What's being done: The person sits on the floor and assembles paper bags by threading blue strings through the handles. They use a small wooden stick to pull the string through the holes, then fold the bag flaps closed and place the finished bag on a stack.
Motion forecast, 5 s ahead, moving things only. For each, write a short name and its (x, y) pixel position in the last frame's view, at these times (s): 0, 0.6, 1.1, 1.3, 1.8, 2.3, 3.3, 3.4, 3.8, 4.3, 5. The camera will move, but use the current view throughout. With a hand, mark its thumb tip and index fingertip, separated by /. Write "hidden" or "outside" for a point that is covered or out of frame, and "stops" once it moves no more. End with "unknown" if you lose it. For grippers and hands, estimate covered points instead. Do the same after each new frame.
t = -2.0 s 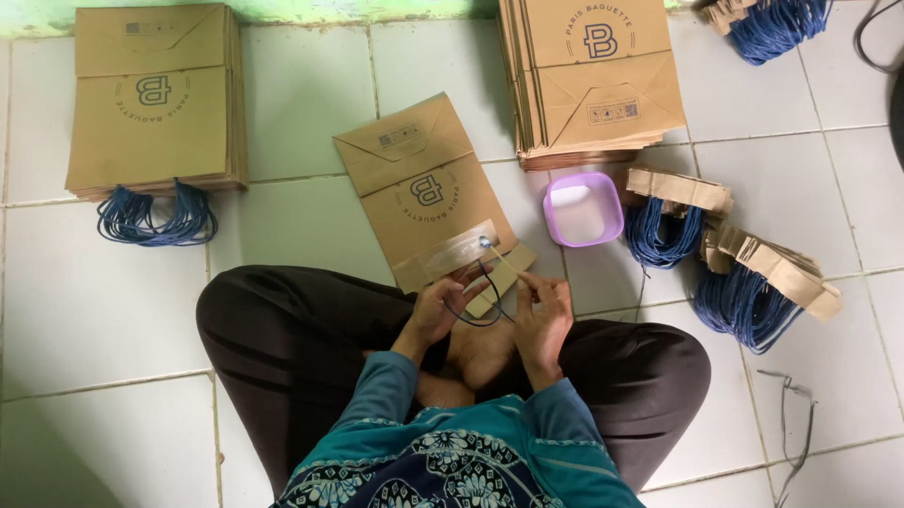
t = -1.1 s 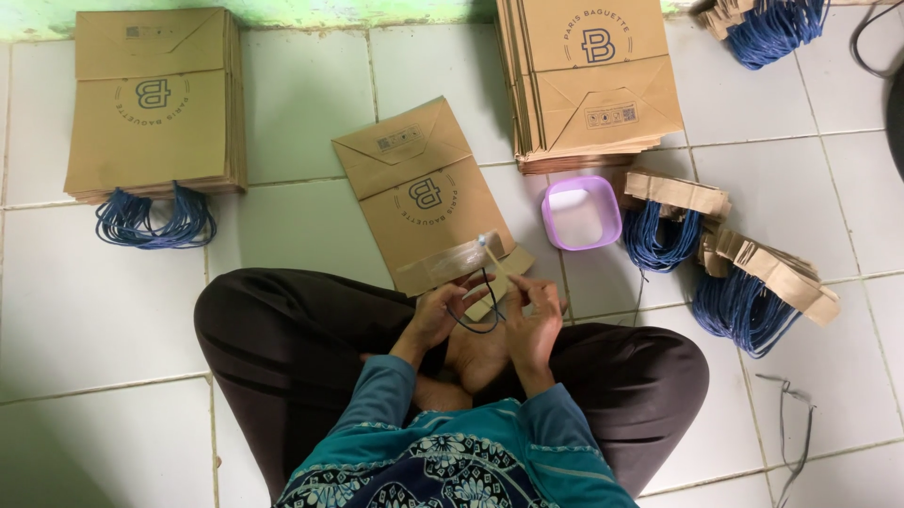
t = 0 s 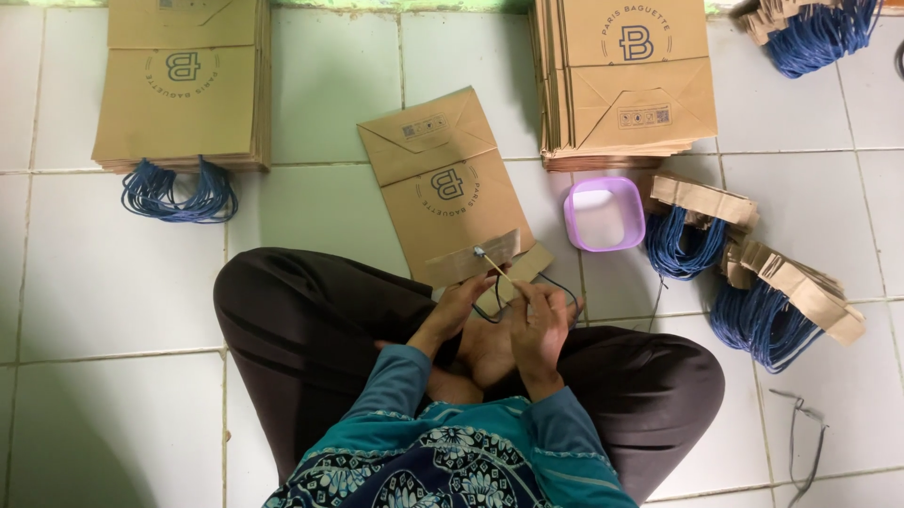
small wooden glue stick: (497, 268) (491, 271) (468, 278) (469, 275) (462, 282) (445, 283) (477, 281) (481, 275) (469, 281) (464, 287) (522, 255)
blue cord handle with paper strip: (475, 262) (473, 261) (469, 260) (469, 260) (467, 258) (468, 261) (470, 256) (471, 258) (468, 257) (463, 256) (455, 255)
left hand: (497, 257)/(506, 262) (505, 259)/(504, 263) (500, 256)/(494, 265) (495, 259)/(492, 266) (498, 253)/(495, 260) (493, 252)/(497, 253) (490, 259)/(489, 268) (490, 261)/(486, 270) (501, 258)/(497, 263) (493, 271)/(499, 256) (485, 275)/(486, 255)
right hand: (521, 289)/(523, 279) (516, 285)/(525, 274) (492, 299)/(486, 290) (489, 299)/(483, 289) (484, 299)/(478, 293) (464, 302)/(459, 297) (499, 294)/(493, 291) (503, 292)/(497, 290) (493, 294)/(488, 291) (486, 298)/(480, 292) (537, 275)/(540, 269)

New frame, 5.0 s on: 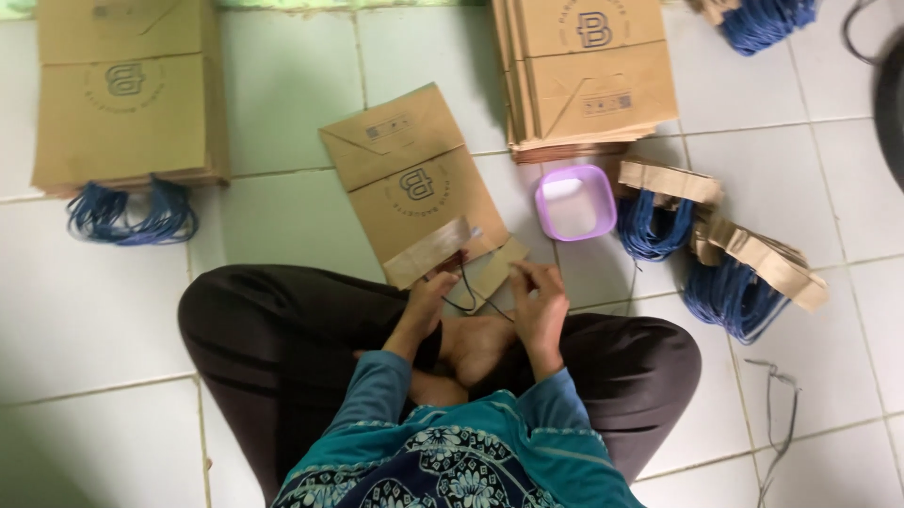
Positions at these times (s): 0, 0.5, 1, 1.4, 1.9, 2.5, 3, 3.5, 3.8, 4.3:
small wooden glue stick: (497, 251) (566, 226) (565, 227) (559, 237) (465, 277) (449, 285) (456, 283) (449, 289) (481, 270) (433, 295)
left hand: (463, 274)/(462, 253) (457, 275)/(459, 242) (458, 275)/(458, 243) (465, 288)/(466, 247) (472, 298)/(473, 249) (468, 294)/(479, 271) (469, 295)/(478, 260) (468, 298)/(474, 250) (464, 300)/(473, 242) (465, 297)/(479, 257)
right hand: (514, 270)/(516, 264) (576, 237)/(575, 234) (575, 242)/(575, 239) (572, 242)/(573, 238) (492, 290)/(492, 290) (476, 298)/(475, 291) (482, 295)/(481, 291) (477, 299)/(473, 292) (508, 286)/(505, 281) (458, 301)/(452, 292)

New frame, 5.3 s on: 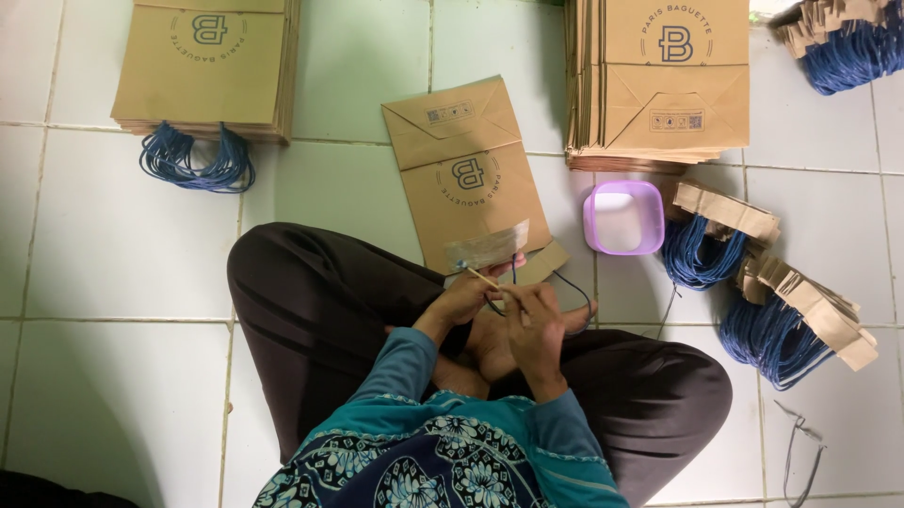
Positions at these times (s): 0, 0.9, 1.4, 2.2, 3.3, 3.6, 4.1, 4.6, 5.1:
small wooden glue stick: (483, 277) (522, 265) (529, 263) (627, 242) stops
blue cord handle with paper strip: (489, 250) (490, 246) (485, 245) (476, 246) (587, 237) (477, 259) (505, 237) (489, 236) (489, 241)
brown paper bag with logo: (465, 174) (465, 174) (465, 174) (465, 174) (462, 149) stops
left hand: (506, 287)/(510, 247) (498, 292)/(517, 238) (495, 290)/(517, 235) (493, 272)/(508, 236) (468, 229)/(471, 225) (464, 216)/(466, 214) (464, 218)/(469, 218) (471, 228)/(472, 228) (472, 235)/(474, 233)
right hand: (506, 291)/(500, 287) (545, 285)/(542, 279) (548, 285)/(548, 278) (493, 288)/(496, 273) (623, 258)/(613, 267) (514, 272)/(514, 274) (542, 249)/(541, 253) (512, 243)/(515, 240) (510, 247)/(513, 247)

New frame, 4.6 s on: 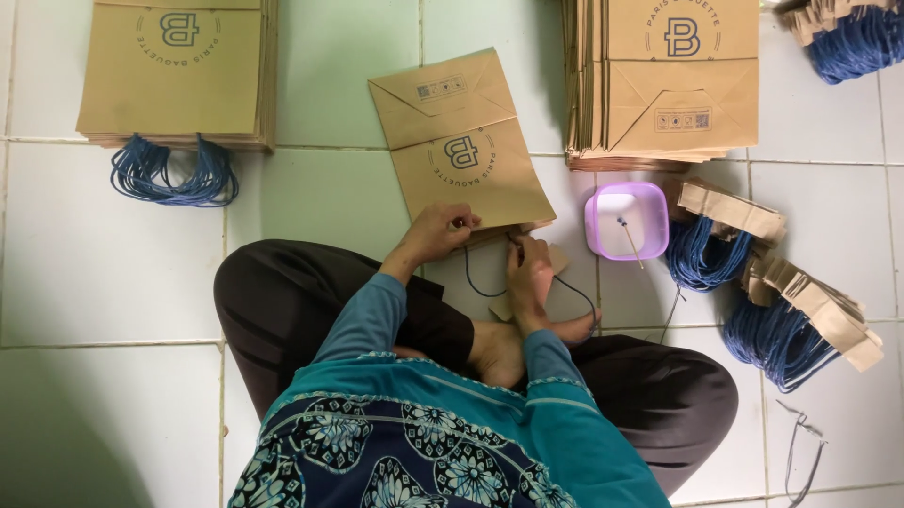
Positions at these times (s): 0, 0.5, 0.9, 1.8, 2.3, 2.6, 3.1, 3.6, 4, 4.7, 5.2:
right hand: (513, 244)/(516, 241) (511, 247)/(514, 248) (511, 247)/(515, 250) (516, 245)/(519, 250) (509, 247)/(515, 243) (470, 259)/(476, 257) (469, 258)/(473, 254) (470, 264)/(474, 260) (470, 261)/(473, 256) (516, 248)/(513, 241) (516, 250)/(510, 239)

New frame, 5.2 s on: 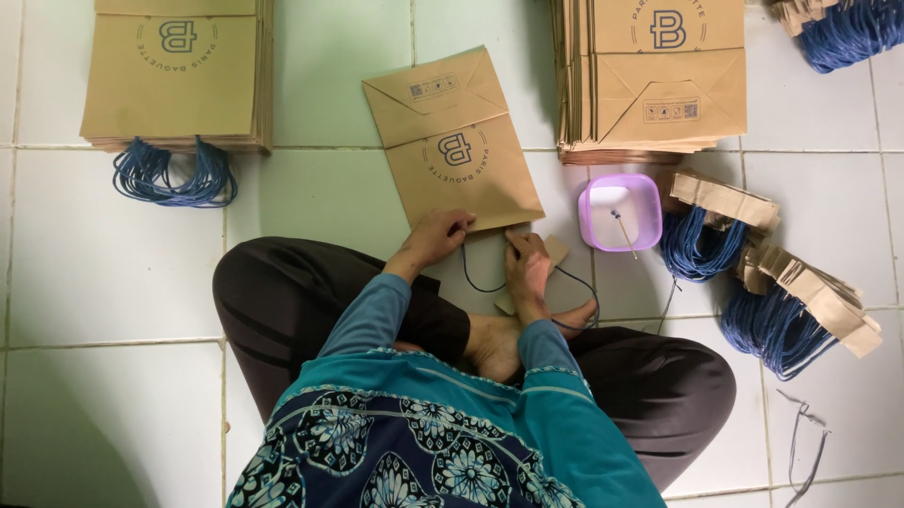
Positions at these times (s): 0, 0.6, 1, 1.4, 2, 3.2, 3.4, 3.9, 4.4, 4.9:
blue cord handle with paper strip: (486, 237) (468, 267) (466, 262) (466, 262) (466, 262) (466, 262) (466, 262) hidden hidden hidden
blue cord handle with paper strip: (533, 277) (533, 277) (533, 277) (533, 277) (533, 277) (552, 273) (576, 268) (636, 275) (590, 247) (623, 232)
left hand: (465, 233)/(467, 231) (464, 234)/(468, 231) (473, 227)/(480, 198) (473, 230)/(479, 200) (474, 234)/(481, 205) (508, 229)/(517, 197) (508, 231)/(513, 197) (504, 267)/(539, 243) (512, 259)/(523, 244) (516, 260)/(531, 242)
right hand: (512, 243)/(506, 232) (471, 246)/(480, 218) (486, 222)/(493, 198) (466, 236)/(481, 210) (480, 213)/(499, 192) (562, 278)/(569, 268) (572, 264)/(574, 256) (531, 266)/(533, 258) (625, 232)/(634, 228) (630, 237)/(628, 234)

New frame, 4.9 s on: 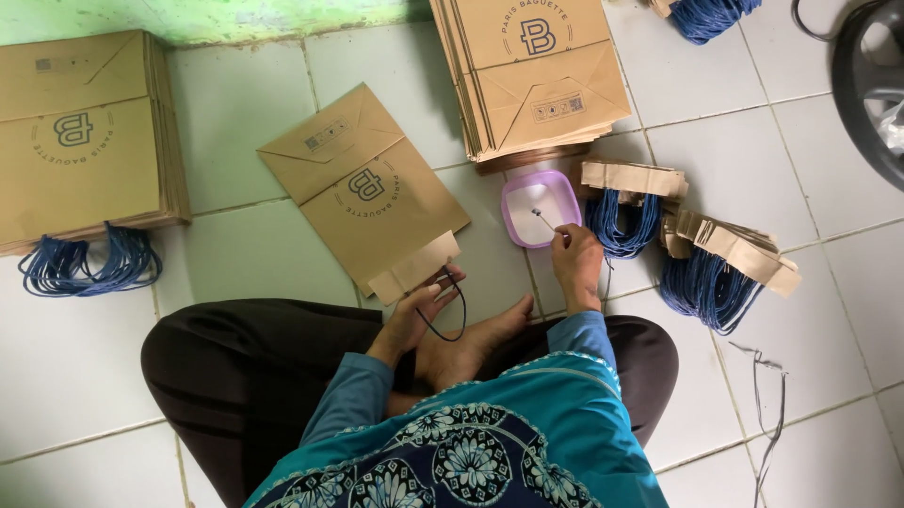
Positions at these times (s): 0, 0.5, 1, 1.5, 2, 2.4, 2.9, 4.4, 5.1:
small wooden glue stick: (548, 224) (539, 225) (498, 250) (474, 264) (472, 264) (431, 284) (501, 246) (451, 281) (430, 292)
right hand: (557, 235)/(556, 233) (556, 239)/(552, 234) (519, 273)/(515, 268) (496, 282)/(491, 279) (495, 282)/(491, 278) (455, 291)/(449, 284) (521, 271)/(517, 265) (473, 295)/(470, 290) (451, 302)/(447, 298)

